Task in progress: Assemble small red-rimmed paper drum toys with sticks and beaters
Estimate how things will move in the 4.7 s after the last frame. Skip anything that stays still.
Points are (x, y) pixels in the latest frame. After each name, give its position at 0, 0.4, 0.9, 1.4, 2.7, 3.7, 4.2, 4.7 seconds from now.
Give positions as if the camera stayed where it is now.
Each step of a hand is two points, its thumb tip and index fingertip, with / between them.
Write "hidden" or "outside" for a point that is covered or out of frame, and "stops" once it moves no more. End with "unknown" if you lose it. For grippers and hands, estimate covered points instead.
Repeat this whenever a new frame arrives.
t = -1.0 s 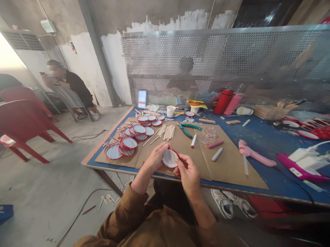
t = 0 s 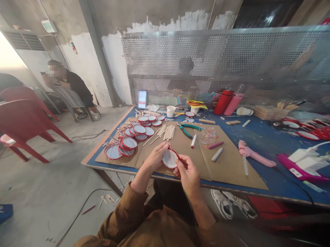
left hand: (170, 144)/(170, 149) (170, 144)/(170, 149) (169, 144)/(169, 149) (167, 142)/(169, 145) (177, 152)/(176, 151) (175, 150)/(174, 150) stops
right hand: (177, 159)/(176, 157) (177, 159)/(176, 157) (177, 159)/(176, 157) (181, 155)/(182, 154) (206, 138)/(204, 142) (210, 138)/(207, 138) (208, 141)/(205, 144) (207, 139)/(205, 140)

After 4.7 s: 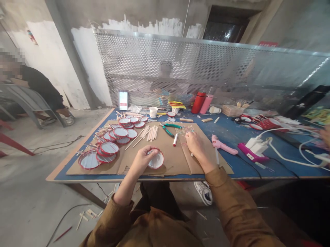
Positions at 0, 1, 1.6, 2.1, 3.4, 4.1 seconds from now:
red-rimmed white paper drum: (156, 159) (155, 164) (155, 165) (156, 166) (149, 159) (148, 160)
left hand: (159, 150)/(159, 151) (160, 150)/(158, 153) (160, 152)/(159, 154) (161, 154)/(160, 157) (147, 146)/(147, 150) (147, 148)/(150, 150)
right hand: (187, 136)/(185, 138) (162, 151)/(161, 155) (160, 153)/(160, 159) (164, 150)/(164, 154) (156, 163)/(156, 166) (153, 167)/(153, 169)

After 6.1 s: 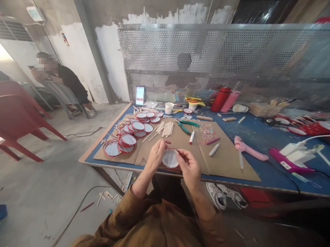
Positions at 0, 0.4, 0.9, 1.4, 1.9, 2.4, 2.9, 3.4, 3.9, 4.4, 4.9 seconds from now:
red-rimmed white paper drum: (171, 158) (176, 152) (174, 154) (174, 154) (175, 154) (174, 154) (173, 149) (173, 149) (173, 150) (176, 150) (179, 142)
left hand: (163, 139)/(170, 144) (172, 146)/(174, 144) (171, 146)/(173, 147) (171, 147)/(173, 148) (170, 147)/(173, 147) (170, 147)/(173, 148) (167, 144)/(168, 146) (168, 144)/(168, 148) (168, 144)/(168, 147) (171, 146)/(173, 146) (175, 143)/(171, 136)
right hand: (177, 154)/(177, 151) (183, 150)/(182, 146) (179, 156)/(183, 153) (179, 156)/(184, 154) (179, 156)/(183, 154) (180, 155)/(184, 154) (175, 159)/(180, 147) (174, 160)/(180, 147) (174, 159)/(180, 145) (175, 157)/(173, 138) (180, 146)/(176, 135)

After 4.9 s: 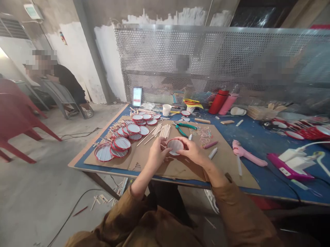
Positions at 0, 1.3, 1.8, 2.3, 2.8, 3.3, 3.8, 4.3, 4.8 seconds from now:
red-rimmed white paper drum: (175, 147) (174, 151) (171, 152) (172, 153) (172, 153) (175, 147) (173, 147) stops
left hand: (172, 148)/(167, 140) (168, 145)/(168, 142) (166, 145)/(168, 144) (169, 146)/(168, 146) (167, 147)/(168, 147) (168, 149)/(170, 143) (166, 148)/(168, 144) stops
right hand: (177, 151)/(173, 139) (174, 151)/(173, 147) (174, 150)/(172, 147) (176, 149)/(175, 148) (176, 149)/(175, 148) (180, 143)/(181, 143) (179, 148)/(178, 145) (180, 146)/(179, 147) (181, 147)/(178, 146)

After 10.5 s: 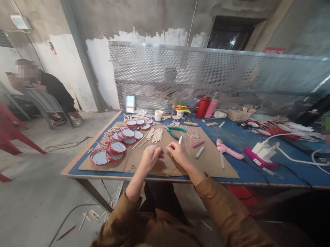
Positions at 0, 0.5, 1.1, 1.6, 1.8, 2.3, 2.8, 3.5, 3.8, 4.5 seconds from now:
red-rimmed white paper drum: (151, 149) (150, 150) (151, 148) (155, 144) (154, 141) (145, 154) stops
left hand: (160, 147)/(163, 155) (169, 155)/(166, 158) (149, 148)/(153, 155) (135, 149)/(145, 154) (133, 149)/(144, 154) (134, 148)/(145, 155) (135, 147)/(146, 155) (140, 145)/(148, 155) (151, 147)/(157, 158) (156, 148)/(159, 158)
right hand: (167, 147)/(168, 151) (168, 149)/(168, 152) (149, 155)/(149, 145) (154, 148)/(158, 138) (153, 145)/(158, 134) (160, 145)/(159, 147) (162, 148)/(160, 148) (161, 144)/(160, 147) (185, 160)/(184, 165) outside

